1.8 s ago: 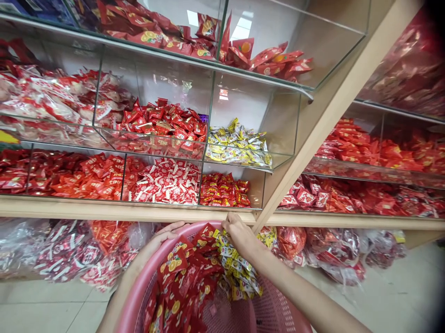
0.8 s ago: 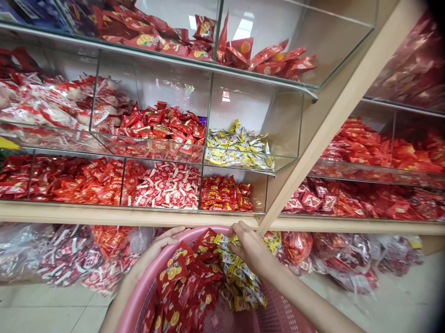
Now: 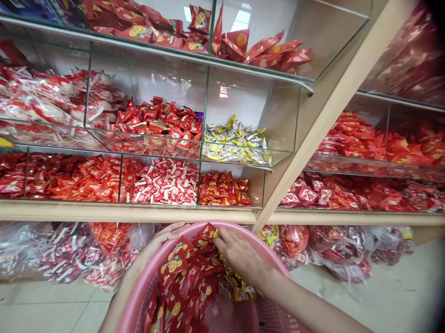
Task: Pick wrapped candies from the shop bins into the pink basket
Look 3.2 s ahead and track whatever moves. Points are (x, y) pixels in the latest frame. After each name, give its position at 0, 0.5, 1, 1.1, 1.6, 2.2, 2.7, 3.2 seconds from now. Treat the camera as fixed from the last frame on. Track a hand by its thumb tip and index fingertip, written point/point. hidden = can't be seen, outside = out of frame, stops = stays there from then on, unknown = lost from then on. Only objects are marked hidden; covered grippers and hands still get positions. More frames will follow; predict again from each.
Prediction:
right hand: (228, 249)/(218, 247) (229, 244)/(227, 234) (234, 289)/(224, 270) (234, 295)/(222, 274) (227, 294)/(224, 292) (215, 306)/(221, 299) (215, 306)/(221, 297) (240, 249)/(245, 253)

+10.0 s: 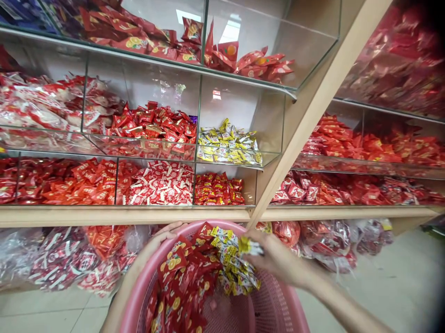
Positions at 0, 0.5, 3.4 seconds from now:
handful of yellow-and-white wrapped candies: (250, 247) (233, 288) hidden
right hand: (247, 257)/(244, 247) (240, 296)/(238, 296) (266, 291)/(262, 296)

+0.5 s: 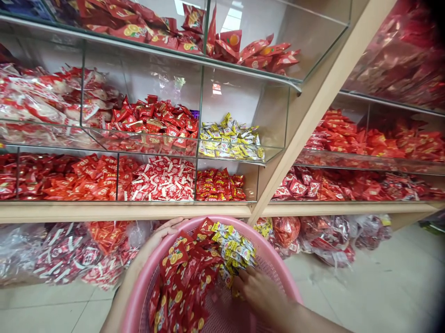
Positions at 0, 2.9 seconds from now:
right hand: (242, 289)/(240, 288) (267, 283)/(263, 288)

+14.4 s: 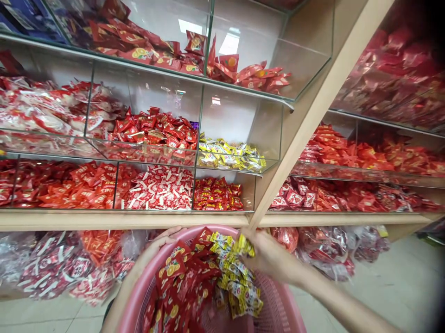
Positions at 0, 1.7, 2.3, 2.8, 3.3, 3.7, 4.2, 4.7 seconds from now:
right hand: (245, 258)/(240, 248) (234, 266)/(231, 256) (232, 251)/(234, 247) (251, 263)/(249, 267) (256, 275)/(252, 281) (261, 283)/(252, 285) (257, 279)/(249, 279) (254, 295)/(251, 296)

